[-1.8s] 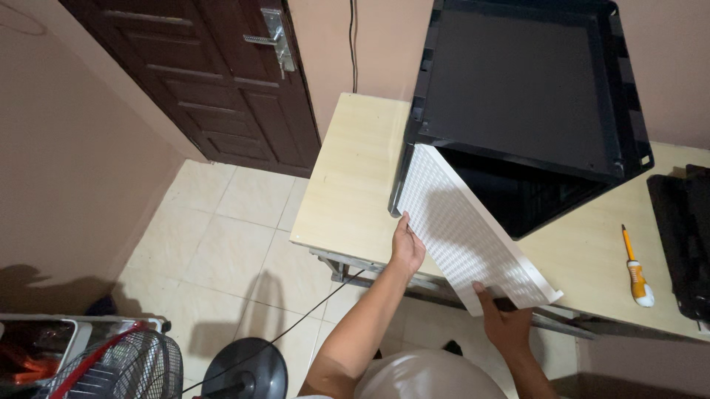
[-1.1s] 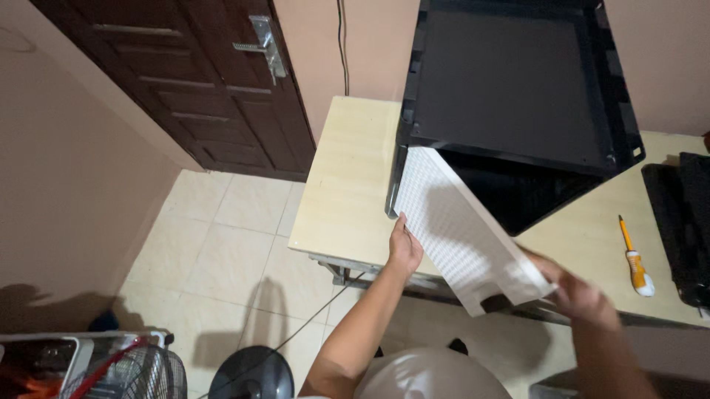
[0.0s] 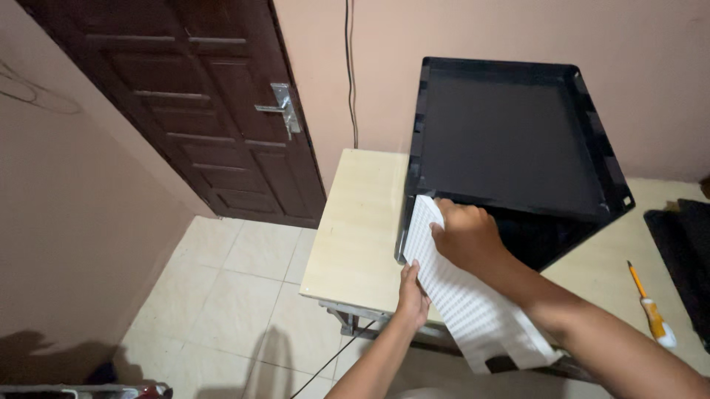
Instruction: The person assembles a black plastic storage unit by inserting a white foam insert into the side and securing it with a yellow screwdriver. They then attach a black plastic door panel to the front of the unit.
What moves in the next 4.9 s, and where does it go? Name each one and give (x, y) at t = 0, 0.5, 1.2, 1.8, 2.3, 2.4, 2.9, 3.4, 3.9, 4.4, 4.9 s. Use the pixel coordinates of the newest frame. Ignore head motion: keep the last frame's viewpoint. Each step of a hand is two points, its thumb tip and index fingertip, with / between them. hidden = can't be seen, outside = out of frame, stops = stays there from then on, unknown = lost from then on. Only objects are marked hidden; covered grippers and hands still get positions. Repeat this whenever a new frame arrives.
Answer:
left hand: (416, 260)/(421, 255) (412, 261)/(416, 254) (415, 198)/(429, 154) (416, 193)/(424, 170) (415, 190)/(426, 166) (415, 190)/(426, 167) (415, 191)/(425, 167) (414, 192)/(423, 167) (417, 193)/(414, 178) (417, 186)/(419, 168) (414, 179)/(415, 171)
right hand: (433, 225)/(438, 202) (433, 221)/(434, 202) (433, 217)/(433, 198) (432, 213)/(433, 195) (430, 212)/(435, 195) (429, 212)/(434, 196) (429, 214)/(433, 198) (430, 214)/(433, 199) (431, 217)/(434, 203) (433, 213)/(436, 199) (429, 210)/(433, 195)

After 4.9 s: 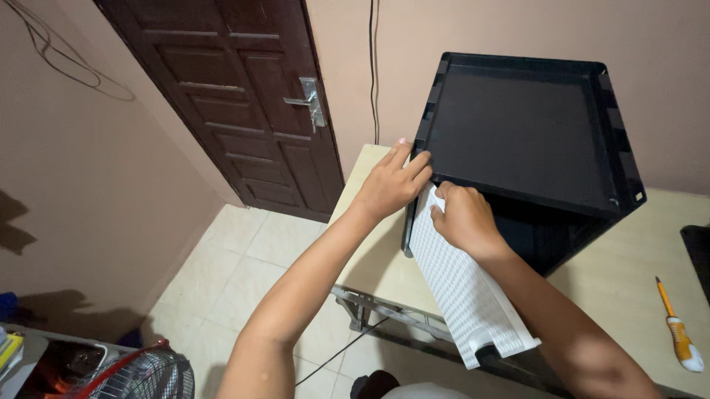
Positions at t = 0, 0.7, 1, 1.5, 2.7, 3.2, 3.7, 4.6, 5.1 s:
white woven-pattern door panel: (466, 282) (472, 282) (473, 281) (476, 277) (473, 280) (476, 284) (487, 286) (481, 280) (477, 279)
left hand: (420, 176)/(422, 168) (422, 181)/(420, 174) (419, 184)/(422, 173) (417, 186)/(423, 170) (417, 185)/(428, 174) (418, 186)/(430, 172) (417, 192)/(427, 159) (413, 193)/(420, 162) (400, 246)/(383, 233)

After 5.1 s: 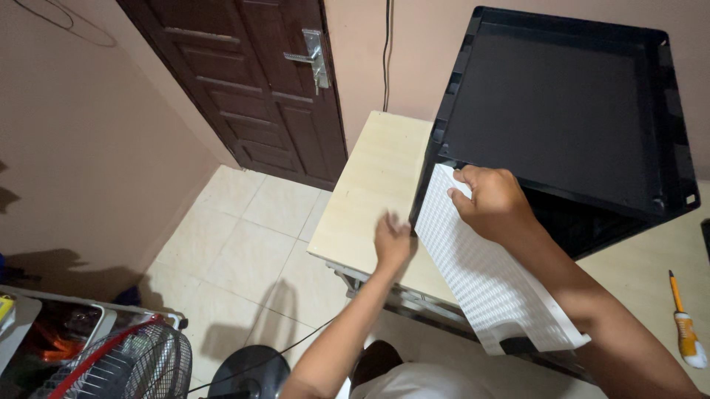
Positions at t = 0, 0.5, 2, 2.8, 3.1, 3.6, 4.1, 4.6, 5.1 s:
white woven-pattern door panel: (493, 267) (473, 271) (448, 273) (452, 275) (452, 276) (449, 277) (444, 273) (431, 273) (427, 273)
left hand: (405, 223)/(387, 209) (422, 239)/(427, 234) (422, 233)/(437, 237) (419, 233)/(434, 234) (414, 231)/(429, 232) (412, 229)/(427, 230) (417, 237)/(436, 236) (415, 234)/(433, 237) (411, 235)/(428, 240)
right hand: (451, 191)/(457, 174) (459, 183)/(454, 180) (441, 262)/(444, 224) (444, 255)/(444, 227) (448, 250)/(440, 230) (449, 254)/(442, 232) (442, 252)/(442, 224) (444, 254)/(440, 227) (443, 252)/(433, 227)

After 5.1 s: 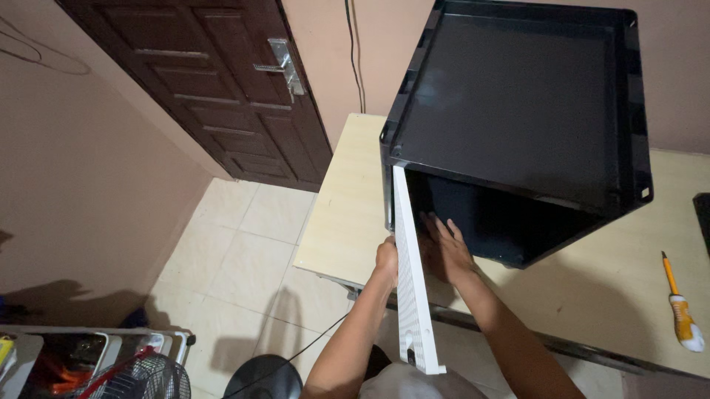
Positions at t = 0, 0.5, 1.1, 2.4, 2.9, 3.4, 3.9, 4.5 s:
white woven-pattern door panel: (413, 273) (405, 271) (402, 275) (373, 265) (410, 276) (429, 271) (373, 265) (381, 283)
left hand: (394, 236)/(411, 239) (390, 235)/(408, 239) (396, 234)/(412, 236) (396, 236)/(403, 243) (393, 234)/(401, 233) (397, 238)/(397, 229) (393, 238)/(403, 234) (393, 245)/(401, 240)
right hand: (424, 252)/(413, 227) (417, 257)/(412, 229) (425, 267)/(418, 242) (413, 228)/(407, 220) (413, 215)/(411, 214) (409, 224)/(406, 216) (410, 231)/(406, 217) (413, 224)/(411, 214)

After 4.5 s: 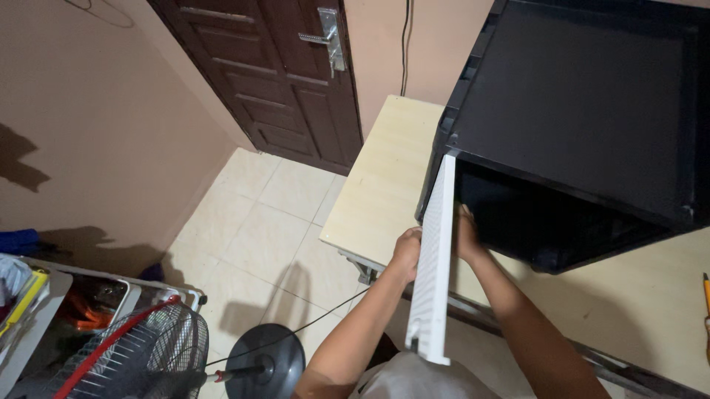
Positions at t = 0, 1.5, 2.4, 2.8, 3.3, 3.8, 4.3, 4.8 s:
white woven-pattern door panel: (434, 263) (586, 252) (602, 249) (602, 249) (551, 266) (450, 311) (510, 306) (539, 238)
black plastic storage unit: (574, 131) (592, 130) (587, 119) (606, 141) (587, 143) (584, 148) (580, 143) (585, 142)
yellow screwdriver: (708, 314) (708, 314) outside (689, 367) (621, 314) (480, 370) (587, 386) (644, 291)
left hand: (423, 234)/(431, 230) (441, 209)/(411, 186) (467, 161)/(481, 136) (507, 181)/(506, 175) (494, 179)/(496, 170) (494, 180)/(496, 172) (487, 183)/(491, 175) (488, 191)/(495, 171)
right hand: (444, 216)/(443, 207) (551, 294)/(565, 303) outside (650, 372)/(660, 362) (586, 314)/(608, 295) (437, 372)/(458, 367) (543, 361)/(559, 368) (606, 270)/(617, 284)

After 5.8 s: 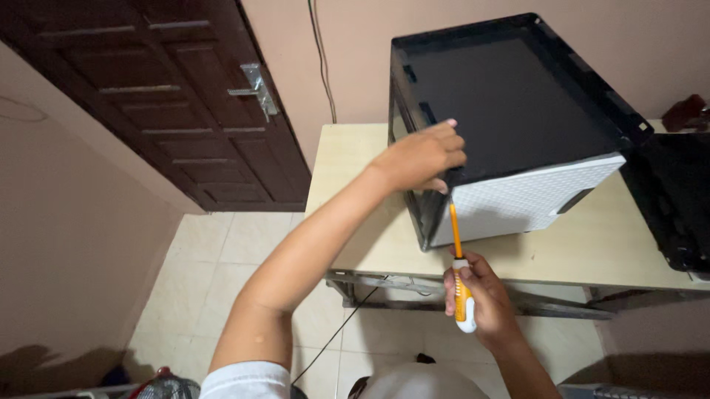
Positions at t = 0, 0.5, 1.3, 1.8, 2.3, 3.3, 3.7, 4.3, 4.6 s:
black plastic storage unit: (505, 127) (510, 143) (503, 139) (503, 135) (503, 136) (502, 141) (501, 137) stops
yellow screwdriver: (460, 266) (493, 292) (494, 287) (498, 283) (482, 279) (491, 273) (497, 284) (499, 273) (504, 269)
left hand: (440, 192)/(456, 164) (479, 198)/(511, 176) (480, 195)/(504, 170) (477, 194)/(502, 170) (477, 193)/(499, 171) (477, 195)/(500, 174) (476, 193)/(504, 168) stops
right hand: (464, 270)/(450, 254) (497, 295)/(485, 275) (503, 284)/(484, 270) (498, 283)/(494, 271) (479, 276)/(477, 266) (480, 280)/(496, 265) (491, 288)/(493, 274) (502, 273)/(491, 264) (492, 272)/(505, 255)

